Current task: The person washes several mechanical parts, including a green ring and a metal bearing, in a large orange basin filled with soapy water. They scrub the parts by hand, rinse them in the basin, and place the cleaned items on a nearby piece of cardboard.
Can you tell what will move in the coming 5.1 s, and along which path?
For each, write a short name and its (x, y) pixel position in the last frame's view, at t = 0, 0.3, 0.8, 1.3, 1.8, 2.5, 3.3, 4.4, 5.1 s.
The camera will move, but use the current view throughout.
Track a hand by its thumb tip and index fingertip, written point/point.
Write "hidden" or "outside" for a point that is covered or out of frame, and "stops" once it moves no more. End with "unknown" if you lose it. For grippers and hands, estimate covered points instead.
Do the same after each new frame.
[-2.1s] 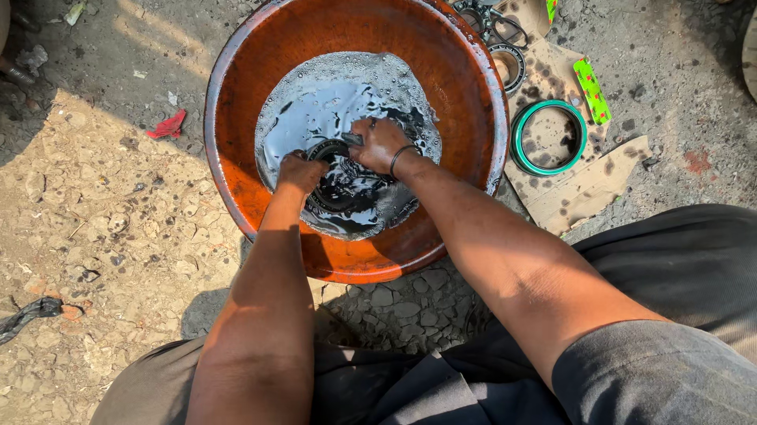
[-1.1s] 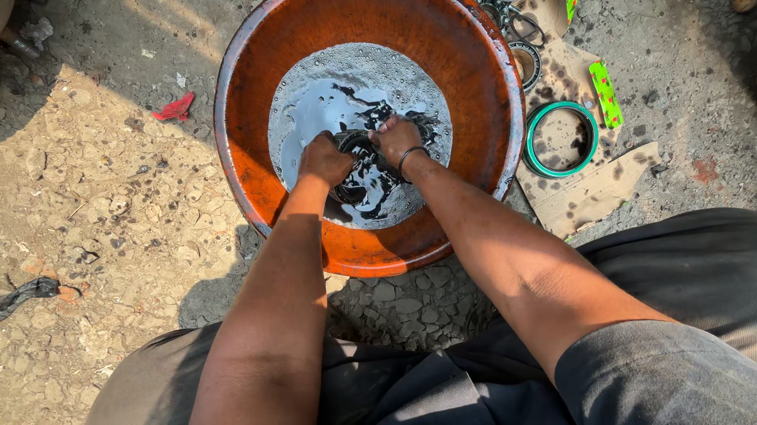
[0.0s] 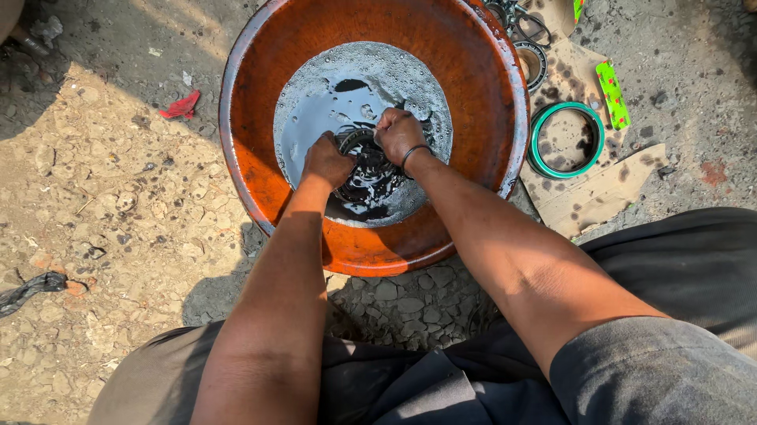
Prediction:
dark metal roller bearing: (361, 159) (352, 177) (347, 169) (340, 167) (353, 154) (343, 165) (346, 172) stops
left hand: (351, 160)/(336, 149) (345, 149)/(335, 147) (331, 132)/(340, 142) (327, 132)/(334, 145) (326, 132)/(333, 148) (328, 136)/(326, 147) (339, 173)/(326, 161) (343, 172)/(320, 150) (330, 168)/(321, 151)
right hand: (369, 130)/(372, 133) (340, 144)/(345, 144) (341, 139)/(345, 141) (338, 148)/(338, 148) (348, 198)/(343, 197) (388, 184)/(390, 180) (357, 145)/(356, 132) (373, 139)/(368, 140) (369, 142)/(365, 138)

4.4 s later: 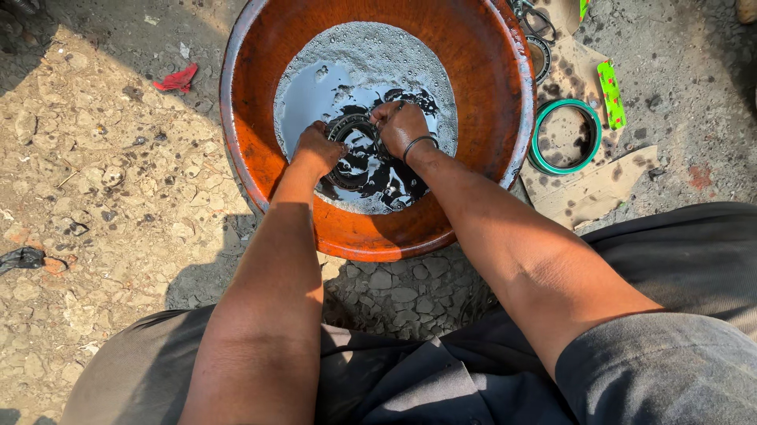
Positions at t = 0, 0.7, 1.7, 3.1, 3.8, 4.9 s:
dark metal roller bearing: (352, 151) (351, 154) (344, 147) (347, 149) (337, 137) (339, 144)
left hand: (346, 151)/(323, 128) (333, 147)/(324, 129) (327, 146)/(318, 136) (328, 144)/(325, 143) (328, 127)/(321, 132) (334, 100)/(340, 107)
right hand: (379, 119)/(374, 120) (374, 122)/(371, 118) (380, 130)/(381, 124) (385, 147)/(381, 143) (352, 177)/(351, 175) (340, 123)/(346, 125)

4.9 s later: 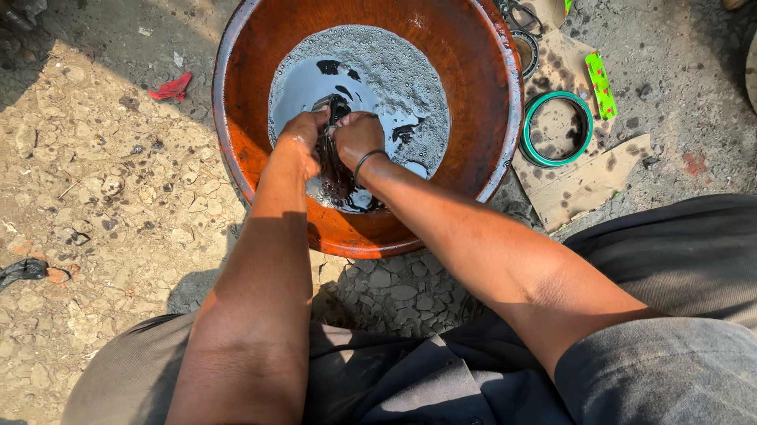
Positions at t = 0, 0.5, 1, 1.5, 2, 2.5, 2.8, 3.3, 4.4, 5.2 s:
dark metal roller bearing: (332, 151) (336, 141) (332, 136) (331, 140) (365, 125) (358, 134) (342, 144) (347, 138) (331, 151) (327, 148)
left hand: (326, 106)/(332, 113) (326, 110)/(331, 121) (306, 103)/(320, 118) (308, 108)/(322, 115) (353, 86)/(367, 98) (326, 69)/(359, 104) (330, 61)/(338, 91) (332, 56)/(355, 93) (322, 108)/(325, 131) (310, 115)/(312, 130)
right hand: (333, 130)/(339, 131) (408, 93)/(416, 79) (385, 137)/(377, 116) (314, 122)/(316, 114) (384, 70)/(375, 73) (368, 78)/(361, 85) (353, 110)/(348, 93) (359, 87)/(353, 87) (375, 166)/(367, 149) (372, 158)/(364, 151)

